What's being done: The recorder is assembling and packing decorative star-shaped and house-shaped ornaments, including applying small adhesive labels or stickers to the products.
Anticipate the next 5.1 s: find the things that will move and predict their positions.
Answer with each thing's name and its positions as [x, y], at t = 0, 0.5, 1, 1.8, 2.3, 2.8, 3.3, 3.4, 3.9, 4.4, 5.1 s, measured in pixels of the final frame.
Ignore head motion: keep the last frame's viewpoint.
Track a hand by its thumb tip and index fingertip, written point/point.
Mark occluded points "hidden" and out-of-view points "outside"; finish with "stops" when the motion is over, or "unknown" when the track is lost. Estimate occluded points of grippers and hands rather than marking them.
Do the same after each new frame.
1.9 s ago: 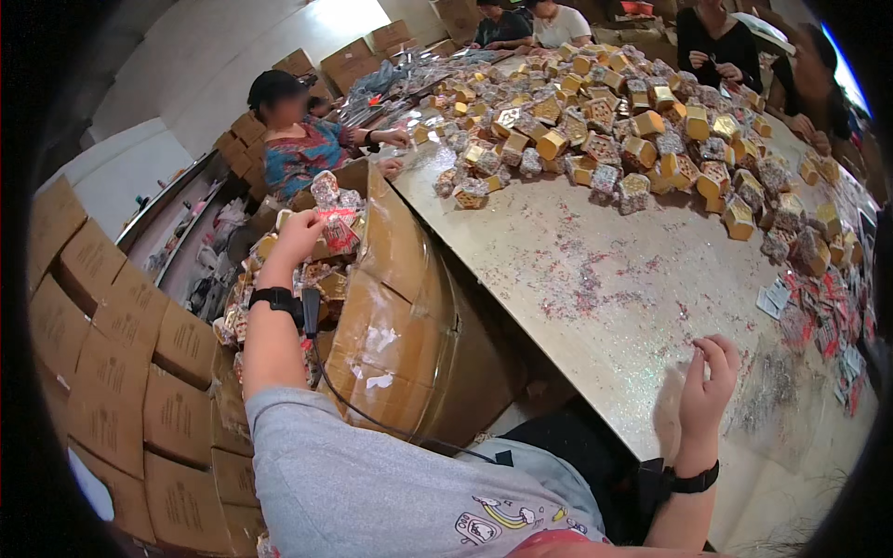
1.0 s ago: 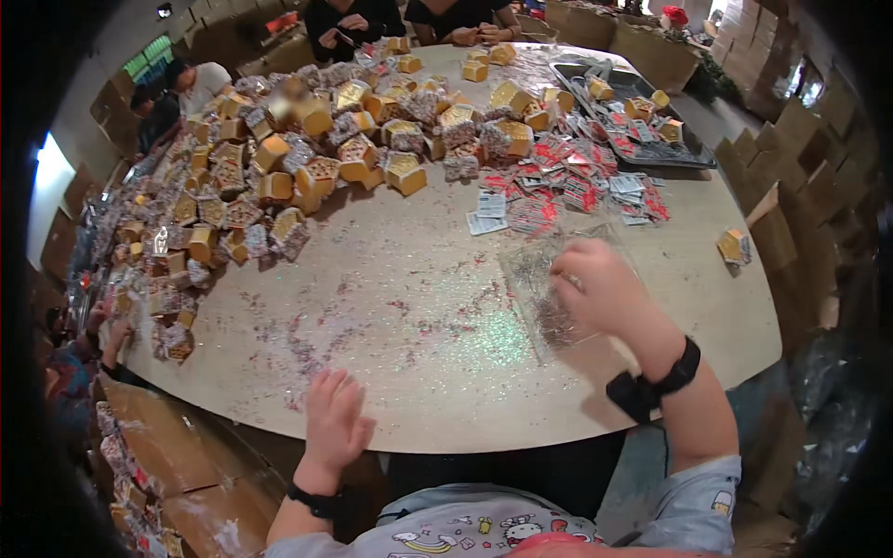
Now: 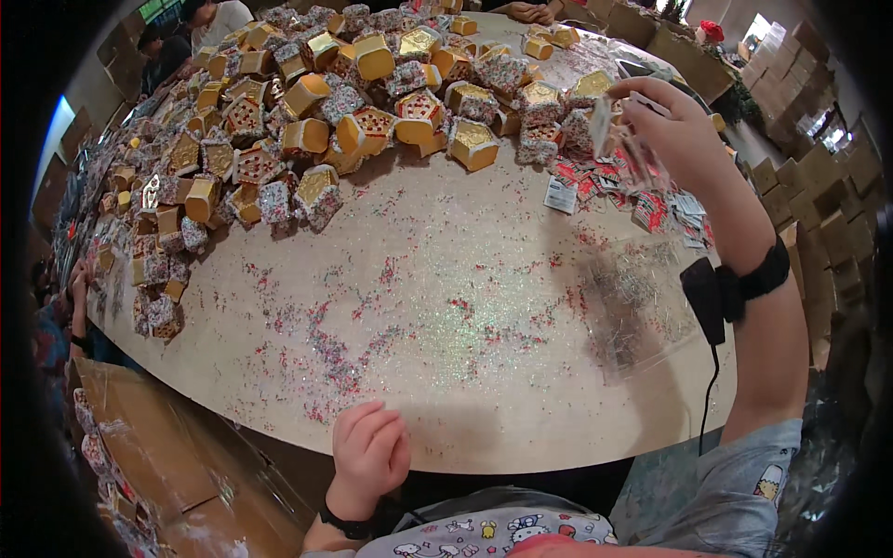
small bunch of red and white paper tags: [621, 139] [520, 349] [514, 358] [463, 309] [527, 370] [522, 368] [514, 367] [515, 365] [497, 346] [533, 331] [567, 317]
red and white hang tag with string: hidden hidden hidden hidden hidden hidden hidden hidden hidden [437, 353] [498, 360]
left hand: [399, 437]/[400, 423] [508, 355]/[490, 267] [490, 353]/[493, 323] [421, 300]/[425, 286] [475, 379]/[475, 334] [470, 369]/[478, 339] [471, 370]/[489, 337] [467, 361]/[483, 336] [445, 347]/[455, 332] [422, 340]/[431, 333] [471, 386]/[471, 381]
right hand: [626, 103]/[612, 91] [504, 350]/[489, 291] [510, 359]/[509, 320] [531, 314]/[522, 294] [536, 333]/[528, 317] [523, 355]/[517, 342] [502, 370]/[502, 345] [497, 374]/[498, 335] [483, 378]/[488, 339] [559, 314]/[564, 306] [623, 290]/[624, 275]

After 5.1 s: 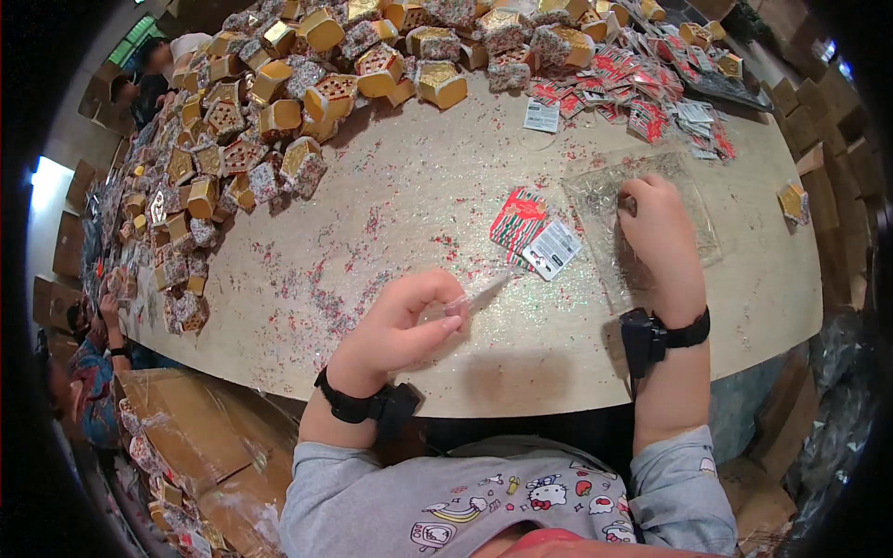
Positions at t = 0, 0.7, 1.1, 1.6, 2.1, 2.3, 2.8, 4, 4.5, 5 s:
gold gingerbread house ornament with sprinkled roof: [303, 166] [303, 166] [303, 166] [303, 166] [303, 166] [303, 166] [303, 166] [296, 164] [368, 213] [444, 237]
red and white hang tag with string: [481, 294] [462, 281] [475, 282] [473, 286] [472, 306] [472, 324] hidden hidden hidden hidden
left hand: [455, 325]/[455, 319] [431, 287]/[449, 257] [470, 305]/[481, 270] [461, 303]/[461, 293] [460, 325]/[461, 320] [462, 332]/[463, 323] [468, 314]/[467, 305] [326, 186]/[307, 149] [379, 234]/[353, 181] [448, 257]/[413, 211]
right hand: [629, 209]/[629, 193] [608, 199]/[608, 192] [481, 300]/[473, 289] [483, 290]/[474, 285] [484, 299]/[475, 289] [478, 313]/[463, 310] [473, 326]/[454, 320] [487, 305]/[482, 296] [483, 309]/[480, 303] [499, 284]/[494, 275]

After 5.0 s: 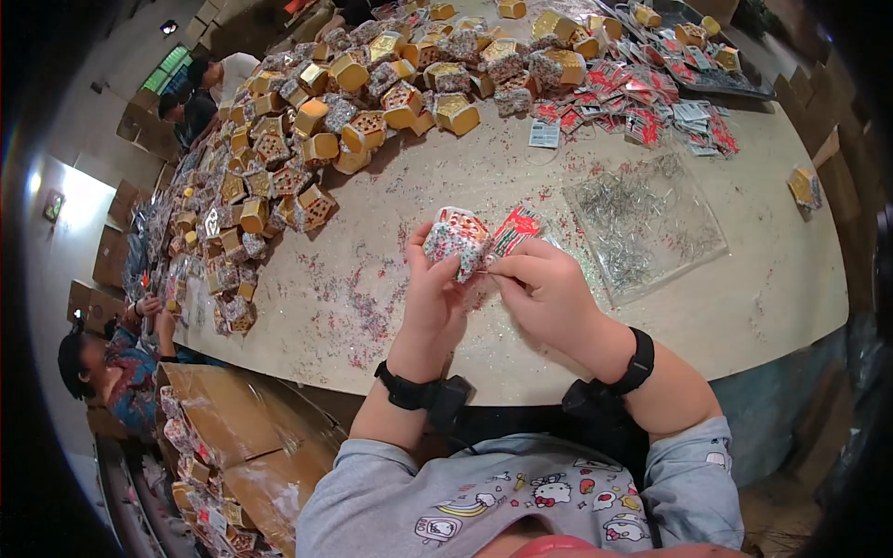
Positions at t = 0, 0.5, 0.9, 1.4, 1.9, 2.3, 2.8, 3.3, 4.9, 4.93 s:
gold gingerbread house ornament with sprinkled roof: [456, 243] [439, 248] [434, 260] [426, 255] [422, 256] [421, 257] [407, 247] [385, 225] stops
small bunch of red and white paper tags: [515, 232] [515, 232] [515, 232] [515, 232] [515, 232] [515, 232] [515, 232] [515, 232] [476, 257] [474, 259]
red and white hang tag with string: hidden hidden hidden hidden hidden hidden [475, 279] [463, 256] hidden hidden
left hand: [458, 258]/[433, 223] [459, 270]/[392, 229] [467, 282]/[370, 250] [451, 277]/[378, 234] [447, 279]/[373, 237] [452, 282]/[369, 237] [432, 260]/[360, 230] [449, 267]/[423, 224] [476, 265]/[450, 209] [481, 266]/[458, 209]
right hand: [500, 279]/[495, 271] [501, 286]/[497, 274] [491, 288]/[485, 281] [481, 294]/[477, 284] [475, 305]/[468, 297] [475, 304]/[471, 301] [498, 268]/[496, 259] [625, 221]/[634, 209] [619, 213]/[617, 208] [621, 209]/[620, 205]

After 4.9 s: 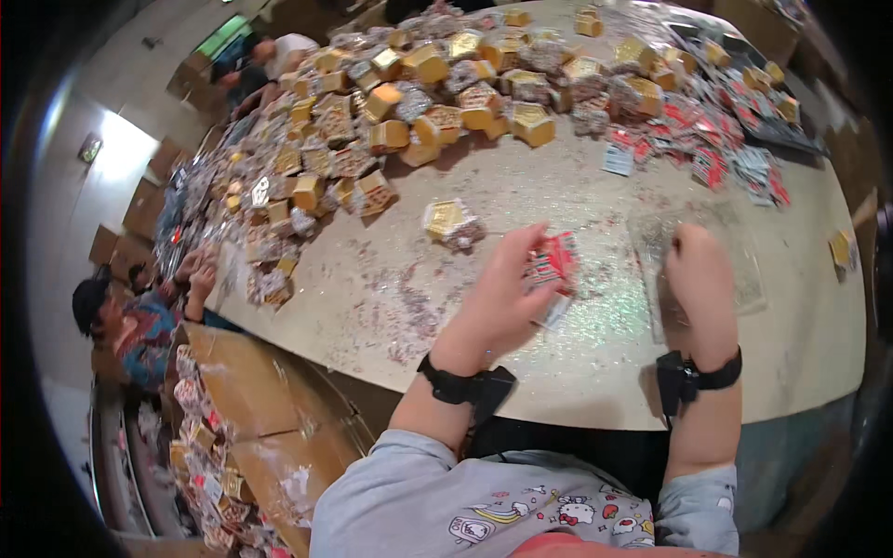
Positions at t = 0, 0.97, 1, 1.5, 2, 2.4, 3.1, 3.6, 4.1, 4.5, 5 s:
red and white hang tag with string: hidden [552, 251] [551, 251] [553, 262] [560, 290] [560, 294] [562, 303] [565, 311] [555, 317] [557, 322] [563, 325]
left hand: [545, 281]/[533, 221] [556, 285]/[540, 214] [556, 284]/[537, 213] [560, 294]/[566, 237] [539, 302]/[577, 284] [537, 295]/[568, 269] [552, 303]/[555, 294] [556, 323]/[560, 306] [555, 327]/[561, 293] [556, 317]/[540, 307] [554, 314]/[542, 302]
right hand: [681, 246]/[680, 242] [689, 239]/[691, 234] [690, 236]/[692, 230] [638, 253]/[639, 245] [571, 297]/[573, 287] [575, 289]/[577, 278] [570, 295]/[565, 286] [568, 300]/[555, 291] [558, 319]/[551, 318] [557, 312]/[545, 306] [564, 311]/[553, 307]

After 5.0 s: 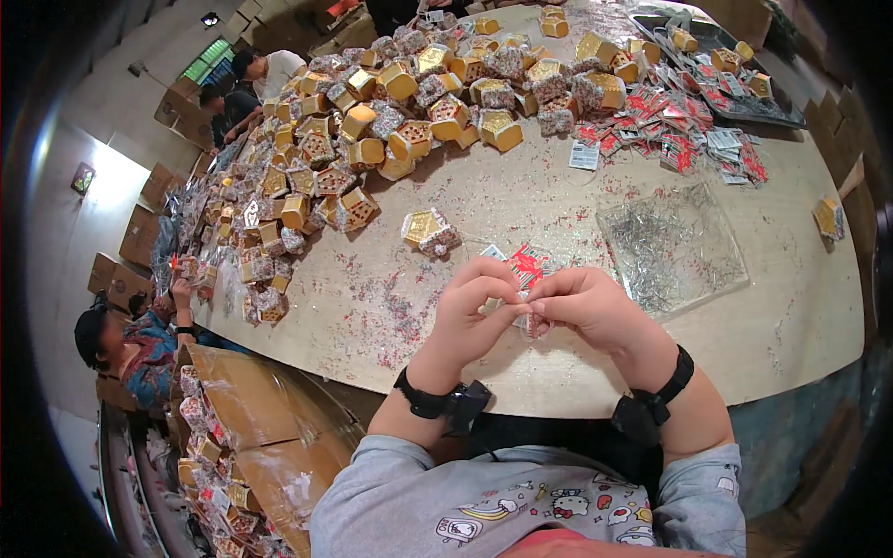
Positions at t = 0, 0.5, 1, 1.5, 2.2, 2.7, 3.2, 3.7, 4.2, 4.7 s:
gingerbread house ornament with red dots and sprinkled roof: [354, 209] [359, 204] [359, 218] [470, 277] [476, 280] stops
red and white hang tag with string: [534, 319] [518, 311] [517, 309] [529, 267] [536, 262] [541, 259] [535, 259] [533, 266] [543, 259] [542, 259]
left hand: [525, 309]/[511, 298] [369, 214]/[342, 183] [357, 231]/[348, 222] [441, 299]/[460, 262] [442, 299]/[468, 265] [446, 294]/[470, 266] [452, 295]/[466, 266] [434, 293]/[469, 270] [439, 297]/[477, 273] [441, 300]/[467, 269]

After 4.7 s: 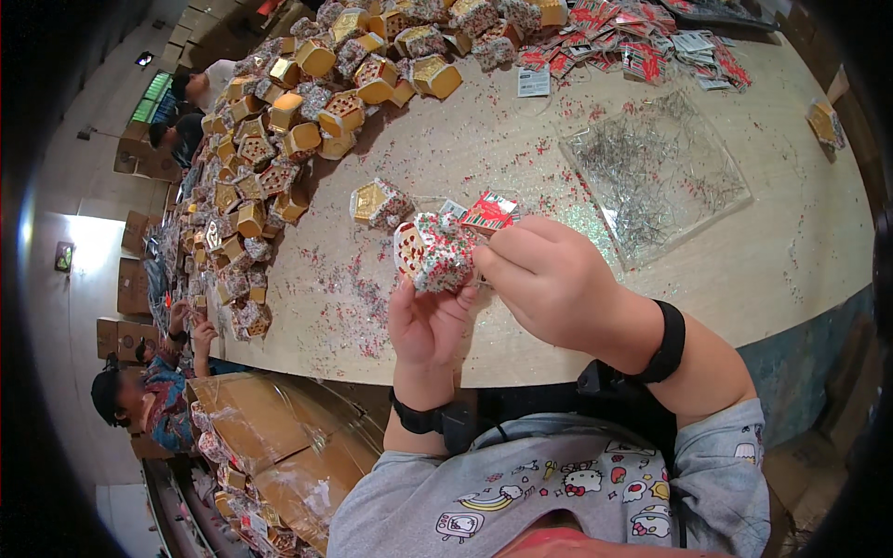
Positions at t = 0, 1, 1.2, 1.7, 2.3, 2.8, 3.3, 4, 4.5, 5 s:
gingerbread house ornament with red dots and sprinkled roof: [434, 252] [421, 256] [427, 253] [431, 258] [339, 275] [326, 270] stops
red and white hang tag with string: [490, 212] [500, 221] [493, 225] [493, 234] [376, 282] [387, 258] stops
left hand: [398, 279]/[423, 237] [405, 285]/[388, 244] [394, 283]/[404, 241] [406, 284]/[404, 236] [323, 289]/[305, 273] [425, 293]/[403, 264] [446, 255]/[444, 257] [480, 248]/[483, 249] stops
right hand: [497, 287]/[490, 262] [496, 277]/[484, 258] [488, 274]/[475, 259] [490, 281]/[486, 267] [552, 166]/[553, 159] [620, 170]/[615, 162] [613, 131]/[612, 129] [624, 104]/[620, 109] [640, 96]/[633, 98] [640, 95]/[638, 103]

